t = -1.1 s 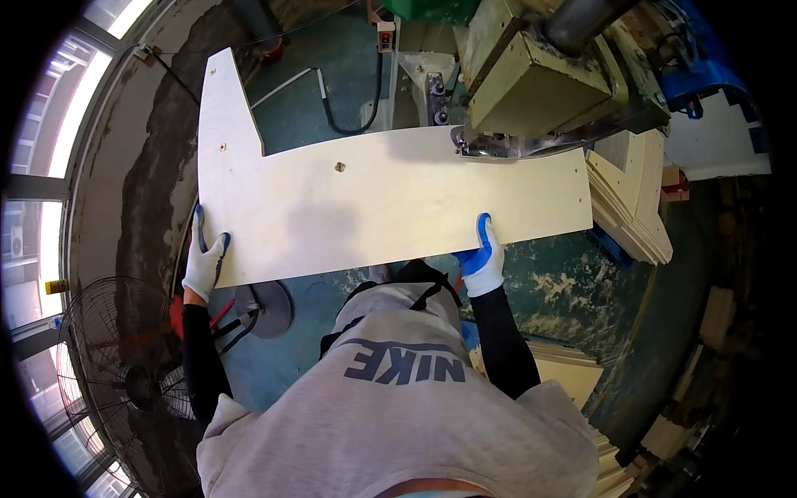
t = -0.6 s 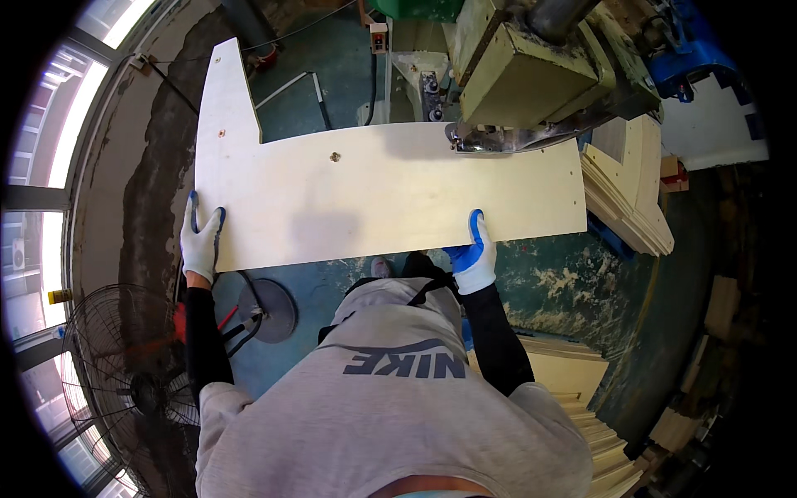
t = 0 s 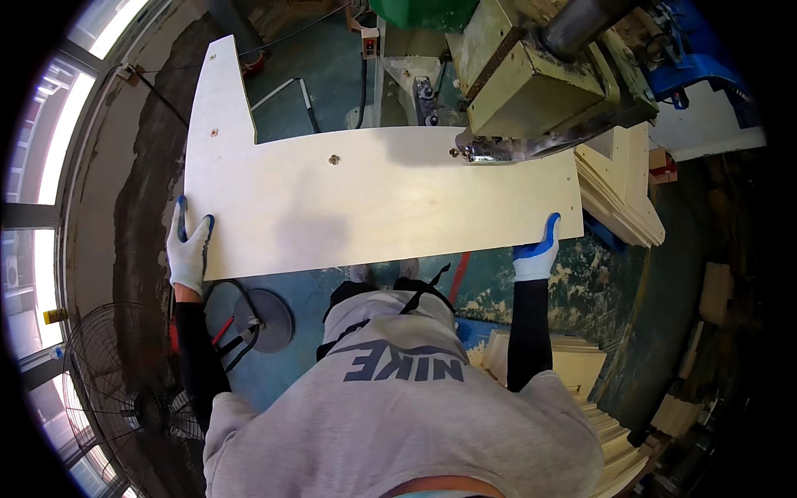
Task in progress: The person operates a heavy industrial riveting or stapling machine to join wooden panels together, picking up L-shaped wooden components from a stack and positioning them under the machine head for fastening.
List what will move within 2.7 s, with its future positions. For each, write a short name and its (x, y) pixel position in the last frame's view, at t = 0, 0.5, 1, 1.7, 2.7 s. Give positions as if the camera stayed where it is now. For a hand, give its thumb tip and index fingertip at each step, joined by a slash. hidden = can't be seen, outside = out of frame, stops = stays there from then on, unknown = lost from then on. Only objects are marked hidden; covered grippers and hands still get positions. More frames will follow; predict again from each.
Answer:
L-shaped plywood panel: (361, 197) (353, 183) (325, 244) (306, 215) (309, 218)
left hand: (205, 218)/(183, 197) (197, 176)/(188, 162) (160, 261)/(160, 257) (148, 240)/(146, 234) (158, 246)/(156, 239)
right hand: (558, 216)/(544, 201) (540, 245)/(527, 227) (498, 253)/(488, 236) (479, 226)/(469, 210) (482, 223)/(474, 208)

